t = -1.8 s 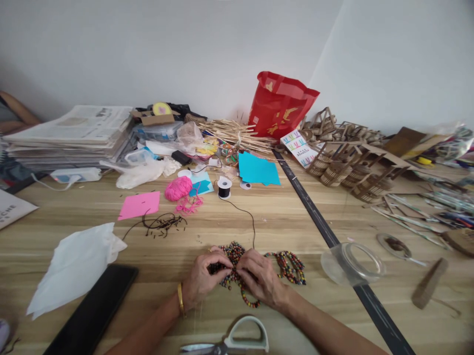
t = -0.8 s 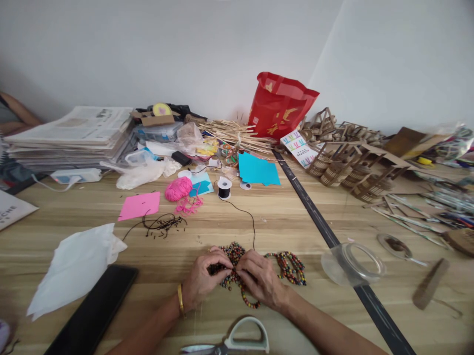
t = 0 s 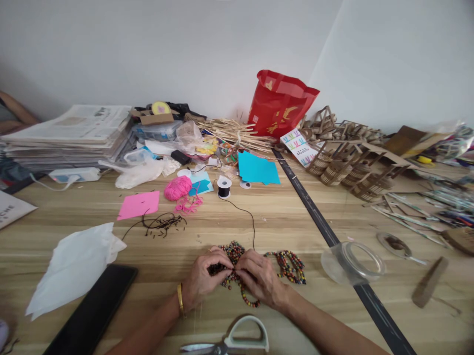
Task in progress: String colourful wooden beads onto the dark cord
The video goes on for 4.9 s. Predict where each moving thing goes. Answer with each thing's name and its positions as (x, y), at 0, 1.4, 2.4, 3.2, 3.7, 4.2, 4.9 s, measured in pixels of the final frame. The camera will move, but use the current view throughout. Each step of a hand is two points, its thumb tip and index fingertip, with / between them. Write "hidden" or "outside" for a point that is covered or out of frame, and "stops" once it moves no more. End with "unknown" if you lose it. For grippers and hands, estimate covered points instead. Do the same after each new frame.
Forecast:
left hand: (233, 269)/(234, 272) (234, 270)/(234, 273) (233, 270)/(234, 273) (233, 271)/(234, 273) (233, 272)/(233, 274) (236, 273)/(232, 277) (240, 278)/(234, 283)
right hand: (238, 272)/(234, 274) (239, 271)/(236, 275) (239, 271)/(236, 275) (239, 272)/(236, 275) (237, 274)/(235, 276) (235, 279)/(236, 277) (241, 283)/(248, 286)

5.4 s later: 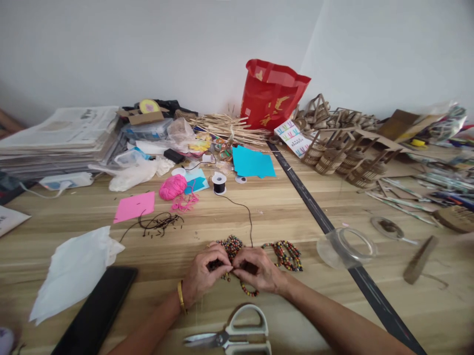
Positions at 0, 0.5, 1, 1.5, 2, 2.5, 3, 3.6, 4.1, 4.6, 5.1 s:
left hand: (236, 266)/(230, 271) (233, 262)/(228, 267) (230, 259)/(227, 266) (229, 259)/(226, 266) (236, 277)/(238, 277) (234, 275)/(237, 274) (232, 272)/(235, 274) (233, 271)/(236, 275) (227, 257)/(228, 262) (227, 258)/(230, 261) (228, 260)/(233, 262)
right hand: (234, 272)/(235, 272) (236, 263)/(233, 264) (235, 267)/(231, 268) (237, 261)/(235, 264) (242, 254)/(240, 258) (240, 256)/(235, 256) (239, 257)/(237, 263) (240, 256)/(239, 262) (240, 258)/(240, 265) stops

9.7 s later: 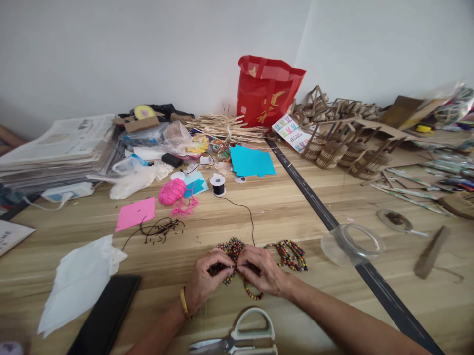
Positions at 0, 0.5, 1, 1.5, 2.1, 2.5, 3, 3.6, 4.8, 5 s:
right hand: (240, 268)/(240, 273) (240, 268)/(240, 273) (239, 267)/(240, 273) (239, 267)/(240, 273) (240, 267)/(241, 271) (239, 268)/(240, 273) (239, 268)/(240, 273) (238, 270)/(237, 273) (237, 277)/(236, 275) (240, 280)/(242, 281)

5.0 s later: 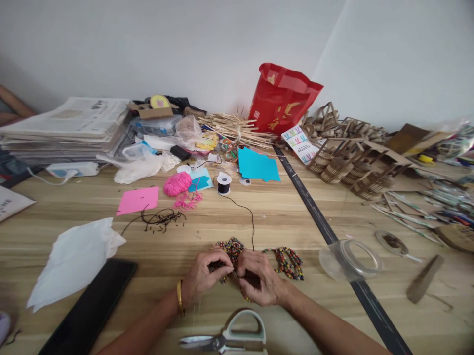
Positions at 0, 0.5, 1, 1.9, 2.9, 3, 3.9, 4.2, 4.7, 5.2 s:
left hand: (235, 267)/(232, 273) (237, 269)/(233, 274) (236, 266)/(233, 271) (232, 266)/(232, 275) (233, 266)/(231, 276) (232, 266)/(231, 276) (231, 277)/(233, 280) (231, 276)/(232, 279) (230, 264)/(232, 270) (230, 263)/(233, 264)
right hand: (239, 280)/(241, 281) (235, 273)/(235, 274) (237, 269)/(235, 273) (236, 269)/(235, 273) (237, 270)/(236, 274) (237, 271)/(235, 273) (241, 260)/(240, 267) stops

